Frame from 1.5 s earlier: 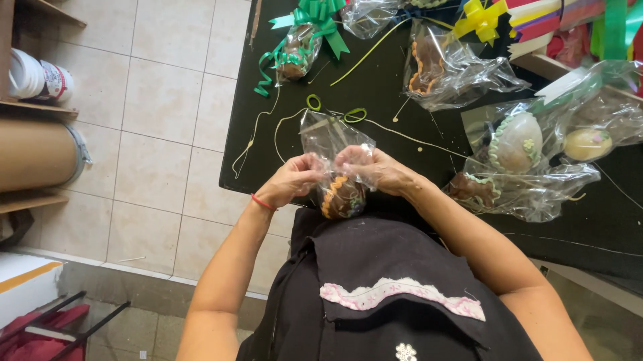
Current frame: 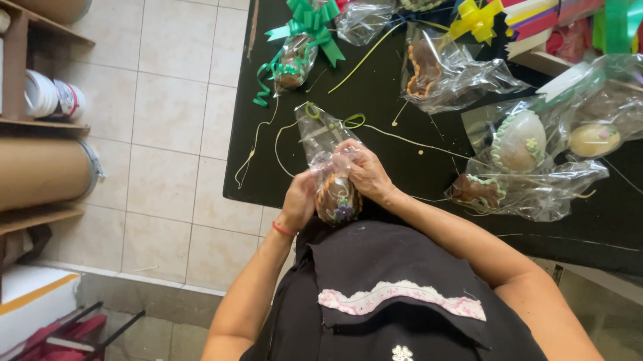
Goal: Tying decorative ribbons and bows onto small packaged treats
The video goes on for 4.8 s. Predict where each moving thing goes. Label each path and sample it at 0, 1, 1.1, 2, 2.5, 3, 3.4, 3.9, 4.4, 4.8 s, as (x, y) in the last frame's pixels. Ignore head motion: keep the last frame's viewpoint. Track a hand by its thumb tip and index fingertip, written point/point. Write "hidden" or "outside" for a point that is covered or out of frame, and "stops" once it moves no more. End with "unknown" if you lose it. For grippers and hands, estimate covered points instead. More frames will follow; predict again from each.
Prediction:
chocolate egg with orange piping in cellophane: (338, 199) (335, 197) (338, 197) (342, 199) (333, 201) (348, 196) (347, 195) (350, 193) (361, 193) (366, 190)
left hand: (320, 166)/(338, 163) (325, 167)/(329, 163) (321, 175)/(327, 164) (318, 184)/(327, 171) (330, 172)/(329, 166) (320, 194)/(323, 166) (323, 171)/(324, 162) (328, 148)/(332, 169) (327, 165)/(339, 164) (348, 172)/(347, 171)
right hand: (331, 159)/(334, 167) (326, 168)/(327, 166) (329, 165)/(327, 165) (336, 172)/(328, 164) (324, 180)/(323, 172) (329, 170)/(330, 162) (326, 166)/(325, 164) (326, 149)/(324, 150) (331, 158)/(331, 150) (324, 164)/(325, 155)

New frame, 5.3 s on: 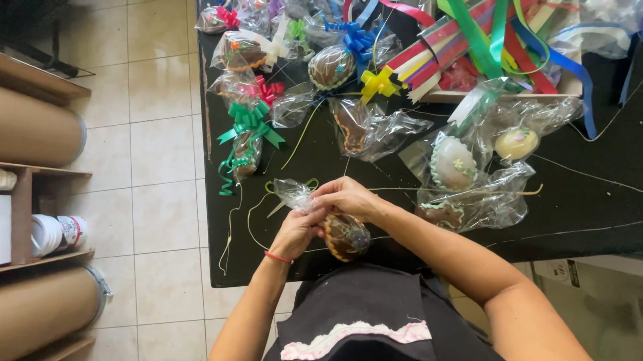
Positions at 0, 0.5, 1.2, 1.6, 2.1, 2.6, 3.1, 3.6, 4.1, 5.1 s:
chocolate egg with orange piping in cellophane: (347, 236) (348, 232) (349, 226) (359, 234) (362, 240) (370, 242) (348, 251) (359, 263) (364, 260) (344, 247)
yellow ribbon bow: (379, 83) (379, 83) (381, 243) (331, 236) (319, 257) (346, 224) (341, 232) (351, 262) (345, 267) (333, 257)
left hand: (330, 207)/(329, 211) (326, 209)/(329, 210) (337, 193)/(340, 195) (340, 199)/(341, 200) (349, 204)/(351, 208) (346, 210)/(349, 214) (340, 221)/(338, 225) (356, 244)/(355, 241) (362, 248)/(356, 245) (342, 229)/(343, 228)
right hand: (312, 204)/(309, 199) (368, 65)/(373, 66) (390, 197)/(380, 190) (341, 225)/(336, 230) (335, 250)/(323, 247) (352, 217)/(348, 217) (358, 202)/(364, 203) (319, 209)/(314, 206) (302, 224)/(305, 231) (341, 201)/(345, 206)

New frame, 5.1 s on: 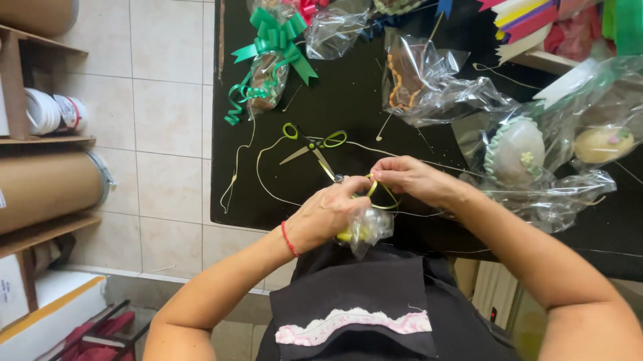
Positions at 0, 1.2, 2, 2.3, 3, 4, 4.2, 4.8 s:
chocolate egg with orange piping in cellophane: (364, 229) (355, 216) (349, 218) (349, 219) (354, 210) (346, 217) (347, 212) (343, 222)
yellow ribbon bow: (348, 235) (329, 227) (319, 204) (334, 190) (347, 172) (326, 190) (331, 177) (333, 201)
left hand: (365, 208)/(367, 207) (346, 187)/(344, 185) (342, 180)/(343, 182) (341, 177)/(344, 178) (299, 213)/(299, 225) (231, 171)/(237, 191) (229, 180)/(222, 178) (326, 172)/(337, 173)
right hand: (372, 176)/(376, 184) (345, 178)/(340, 177) (346, 207)/(340, 207) (362, 177)/(353, 171) (369, 177)/(358, 180) (372, 168)/(391, 180) (365, 172)/(387, 180) (371, 189)/(377, 197)

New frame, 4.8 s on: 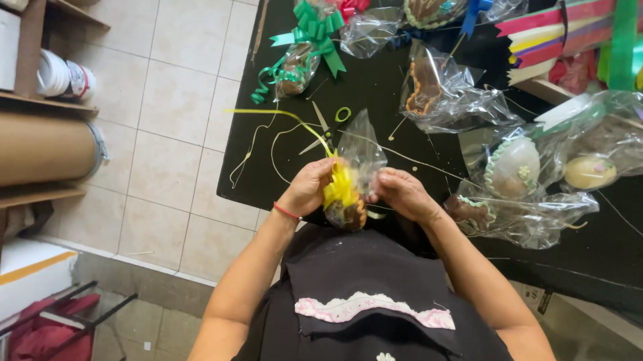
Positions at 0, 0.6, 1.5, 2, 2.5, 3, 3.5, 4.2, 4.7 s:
chocolate egg with orange piping in cellophane: (348, 208) (356, 213) (360, 207) (358, 212) (365, 209) (364, 207) (363, 207) (363, 197) (356, 201)
yellow ribbon bow: (341, 187) (360, 203) (363, 202) (356, 207) (373, 199) (372, 193) (367, 196) (368, 177) (362, 166)
left hand: (338, 159)/(348, 162) (354, 164)/(364, 172) (373, 174)/(369, 173) (369, 169)/(370, 172) (381, 178)/(385, 151) (371, 168)/(376, 164) (359, 157)/(359, 171) (310, 160)/(286, 179) (350, 167)/(356, 163)
right hand: (379, 179)/(383, 187) (374, 141)/(377, 148) (371, 153)/(371, 148) (371, 185)/(372, 168) (387, 162)/(383, 165) (383, 160)/(376, 164) (378, 172)/(373, 174) (401, 156)/(407, 168) (383, 167)/(399, 174)

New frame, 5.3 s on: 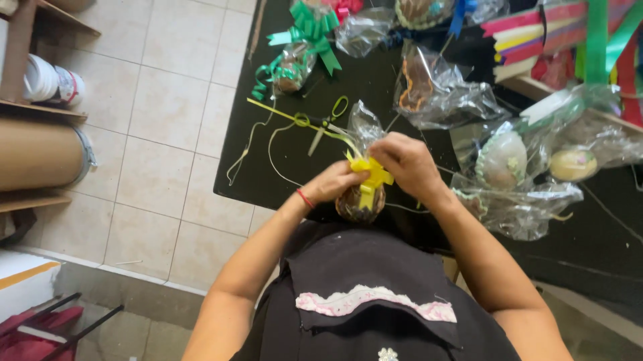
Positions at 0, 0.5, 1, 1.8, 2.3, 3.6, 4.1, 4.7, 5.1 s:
chocolate egg with orange piping in cellophane: (360, 200) (334, 203) (298, 203) (275, 202) (289, 217) (258, 245) (250, 226) (265, 180) (319, 111)
yellow ribbon bow: (370, 173) (339, 174) (290, 177) (262, 164) (287, 173) (288, 224) (277, 210) (281, 156) (344, 85)
green-handled scissors: (325, 124) (325, 124) (348, 132) (390, 146) (345, 148) (318, 162) (341, 165) (361, 171) (374, 174)
left hand: (373, 177)/(373, 180) (344, 170)/(345, 184) (300, 171)/(309, 173) (270, 155)/(276, 153) (301, 163)/(308, 162) (305, 226)/(285, 230) (292, 202)/(283, 209) (297, 157)/(290, 161) (357, 86)/(353, 80)
right hand: (369, 151)/(367, 150) (383, 147)/(380, 139) (329, 120)/(335, 119) (377, 166)/(398, 151) (325, 163)/(342, 139) (303, 169)/(317, 159) (336, 168)/(339, 177) (476, 172)/(493, 140) (364, 179)/(380, 138)

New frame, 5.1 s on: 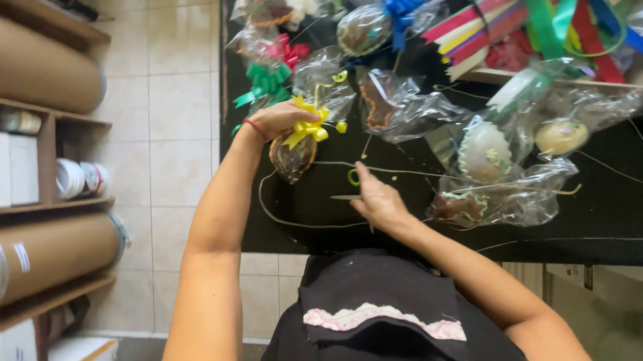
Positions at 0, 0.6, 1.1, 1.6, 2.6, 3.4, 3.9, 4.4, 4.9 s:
chocolate egg with orange piping in cellophane: (293, 153) (296, 131) stops
yellow ribbon bow: (308, 124) (319, 100) stops
chocolate bunny with orange piping in cellophane: (377, 102) (377, 102) (392, 113) (409, 122) (373, 183) (311, 228) (301, 216) (313, 221) (321, 229)
left hand: (320, 122)/(317, 116) (317, 83)/(299, 81) (390, 93)/(390, 85) (408, 137)/(395, 81) (377, 170)/(373, 148) (303, 196)/(303, 196) (260, 206)/(280, 198) (265, 221)/(283, 230) (317, 228)/(313, 217)
right hand: (353, 203)/(358, 162) (377, 177)/(383, 164) (480, 117)/(480, 118) (483, 136)/(520, 106) (458, 151)/(398, 149) (320, 224)/(309, 204) (306, 197)/(308, 198) (299, 216)/(303, 202) (315, 217)/(312, 206)

